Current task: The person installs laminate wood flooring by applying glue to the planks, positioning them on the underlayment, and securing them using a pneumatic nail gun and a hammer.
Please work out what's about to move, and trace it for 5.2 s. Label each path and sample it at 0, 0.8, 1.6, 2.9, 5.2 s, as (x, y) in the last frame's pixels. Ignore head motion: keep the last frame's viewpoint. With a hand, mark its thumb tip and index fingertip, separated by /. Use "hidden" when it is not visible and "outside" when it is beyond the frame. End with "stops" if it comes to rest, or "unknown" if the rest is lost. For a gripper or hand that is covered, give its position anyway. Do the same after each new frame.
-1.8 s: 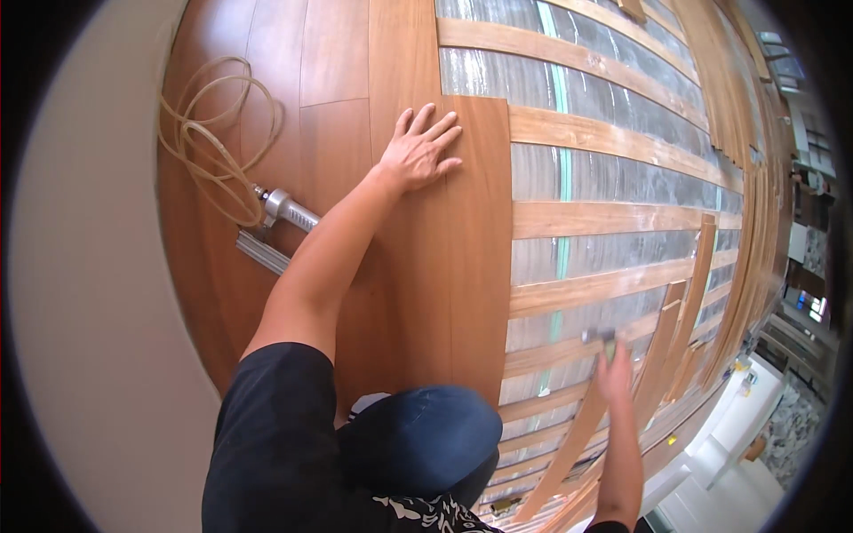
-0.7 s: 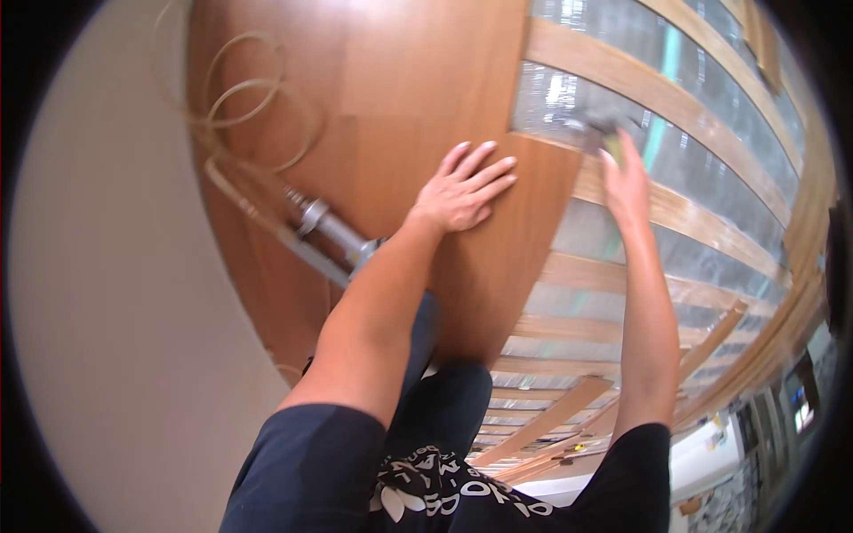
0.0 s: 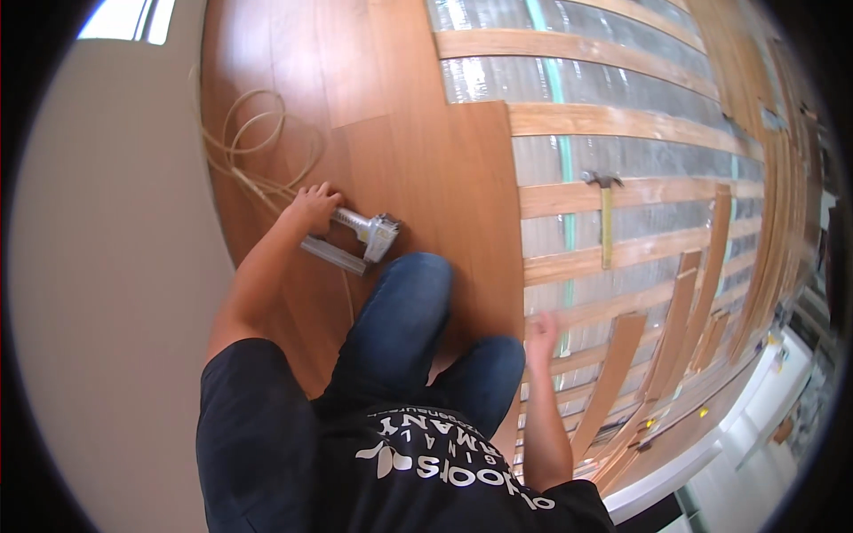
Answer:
silver pneumatic nail gun: (352, 236) (532, 143) (512, 106) (530, 112) outside
coiled translucent air hose: (256, 144) (257, 172) (256, 125) (265, 113) (255, 120)
left hand: (324, 222)/(336, 206) (498, 214)/(508, 183) (406, 40)/(377, 21) (408, 42)/(381, 25) (398, 53)/(375, 34)
right hand: (534, 322)/(541, 313) (529, 161)/(537, 158) (508, 117)/(500, 115) (522, 125)/(513, 119) (555, 12)/(569, 17)

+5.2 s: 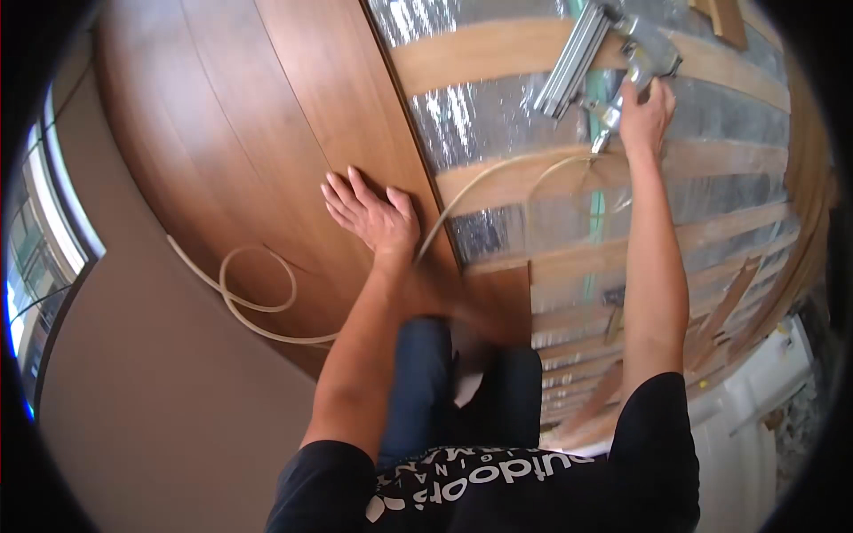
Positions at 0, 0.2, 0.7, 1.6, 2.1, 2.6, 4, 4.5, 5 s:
silver pneumatic nail gun: (620, 60) (618, 90) (654, 113) (626, 111) (626, 111) (627, 111) (538, 360) stops
coiled translucent air hose: (260, 293) (255, 299) (240, 301) (260, 282) (261, 278) (262, 275) (409, 378) (439, 362) (464, 354)
left hand: (390, 189)/(350, 169) (391, 191)/(350, 169) (392, 196)/(344, 173) (395, 197)/(359, 173) (389, 207)/(358, 173) (392, 202)/(366, 174) (548, 279)/(552, 276) stops
right hand: (625, 80)/(643, 84) (637, 75)/(639, 81) (673, 89)/(667, 85) (652, 78)/(647, 80) unknown

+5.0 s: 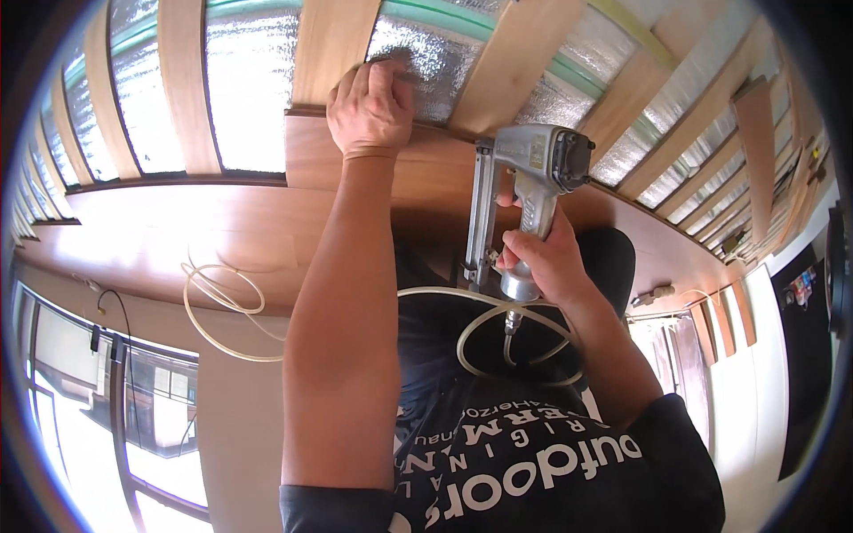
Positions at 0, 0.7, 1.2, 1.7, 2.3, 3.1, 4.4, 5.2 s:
silver pneumatic nail gun: (533, 191) (619, 216) (603, 219) (613, 224) (659, 237) (649, 235) (688, 269) (678, 249)
coiled translucent air hose: (229, 304) (467, 295) (480, 297) (490, 303) (515, 300) (519, 314) (554, 317) (588, 267)
left hand: (394, 76)/(399, 66) (379, 77)/(387, 73) (370, 75)/(376, 70) (363, 73)/(368, 67) (342, 71)/(345, 65) (319, 79)/(321, 74) (632, 139)/(642, 131) (636, 191)/(642, 191)
right hand: (510, 235)/(509, 189) (604, 249)/(607, 206) (588, 254)/(585, 216) (597, 256)/(596, 225) (650, 262)/(651, 235) (639, 266)/(635, 233) (678, 288)/(679, 263) (672, 271)/(669, 249)

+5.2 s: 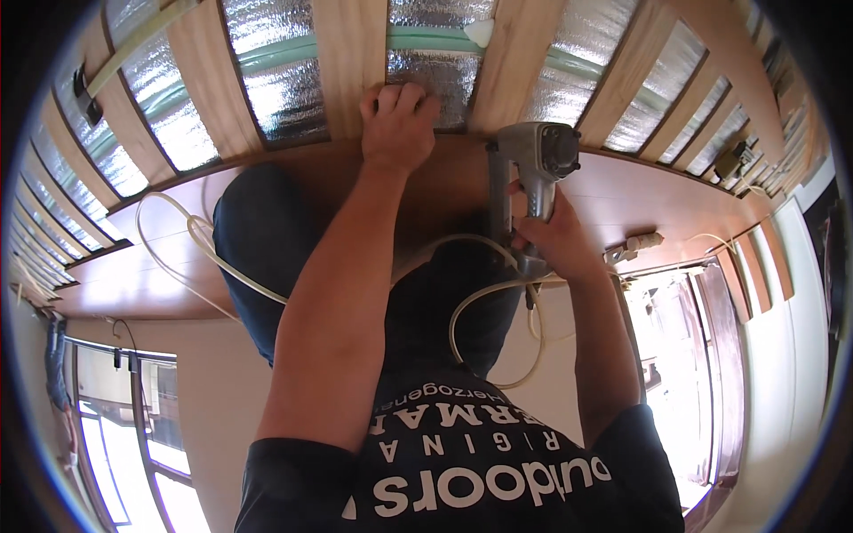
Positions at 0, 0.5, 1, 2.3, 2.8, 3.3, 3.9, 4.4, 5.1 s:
silver pneumatic nail gun: (533, 180) (552, 181) (626, 196) (628, 188) (633, 196) (616, 296) (55, 143) (50, 170) (55, 175)
coiled translucent air hose: (227, 266) (215, 264) (205, 252) (196, 254) (204, 249) (222, 222) (218, 150) (162, 196) (153, 231)
left hand: (424, 113)/(435, 109) (422, 113)/(431, 112) (414, 110)/(423, 112) (409, 111)/(418, 111) (417, 106)/(424, 108) (443, 137)/(474, 122) (74, 170)/(71, 170) (49, 173)/(48, 175) (86, 375)/(41, 310)
right hand: (519, 222)/(516, 183) (541, 222)/(536, 190) (616, 229)/(612, 193) (621, 221)/(615, 185) (621, 230)/(622, 201) (562, 342)/(584, 320) (355, 168)/(359, 104) (546, 329)/(552, 326) (431, 267)/(432, 254)

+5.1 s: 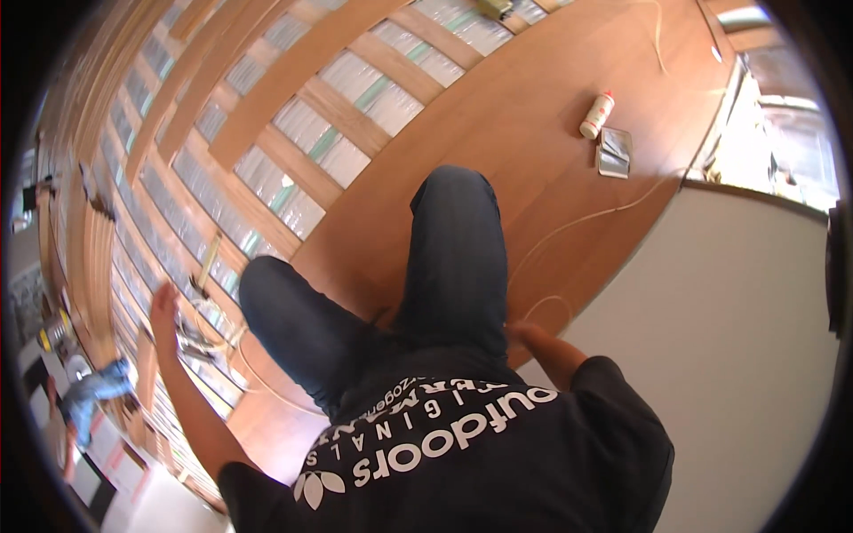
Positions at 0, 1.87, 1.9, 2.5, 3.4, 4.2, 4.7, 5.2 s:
olive-yellow nail gun with black grip: (494, 8) (437, 68) (436, 80) (445, 164) (443, 160) (455, 155) (446, 137) (465, 73)
long translucent air hose: (658, 33) (587, 29) (584, 26) (606, 167) (565, 170) (590, 181) (603, 76) (645, 164)
left hand: (171, 292)/(168, 283) (410, 92)/(428, 96) (407, 92)/(426, 95) (410, 160)/(421, 163) (411, 158)/(412, 151) (425, 149)/(431, 151) (427, 139)/(430, 141) (445, 126)/(439, 144)
right hand: (499, 338)/(497, 328) (457, 60)/(431, 54) (448, 74)/(422, 69) (481, 66)/(483, 65) (750, 103)/(760, 105) (502, 62)/(490, 62) (474, 130)/(455, 109) (466, 81)/(464, 78)

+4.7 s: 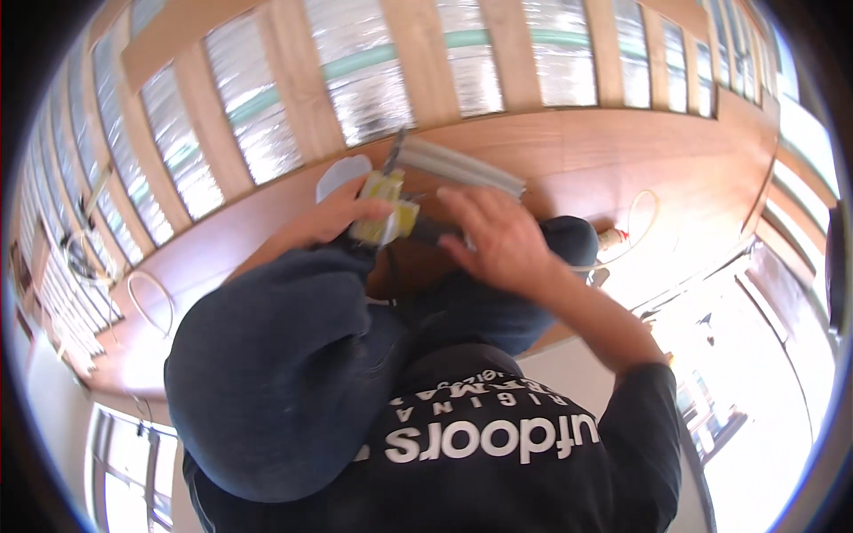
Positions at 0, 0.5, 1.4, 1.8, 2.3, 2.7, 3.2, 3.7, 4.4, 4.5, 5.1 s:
olive-yellow nail gun with black grip: (416, 207) (501, 155) (476, 141) (503, 138) (571, 124) (565, 120) (581, 118) (586, 119) (586, 334) (570, 329) (564, 314)
long translucent air hose: (640, 220) (548, 298) (556, 154) (577, 164) (609, 207) (620, 192) (633, 187) (643, 207) (609, 371) (592, 356) (606, 316)
left hand: (387, 208)/(393, 191) (423, 198)/(402, 204) (429, 197)/(413, 200) (428, 197)/(406, 200) (499, 179)/(477, 176) (500, 173)/(480, 174) (501, 172)/(481, 169) (498, 172)/(481, 167) (413, 157)/(397, 152) (362, 146)/(338, 148) (274, 240)/(266, 246)
right hand: (455, 244)/(452, 201) (498, 198)/(499, 169) (469, 174)/(467, 153) (503, 171)/(498, 149) (571, 151)/(559, 128) (566, 148)/(554, 127) (583, 144)/(566, 125) (591, 147)/(577, 130) (576, 335)/(581, 330) (558, 326)/(569, 325) (548, 311)/(565, 324)

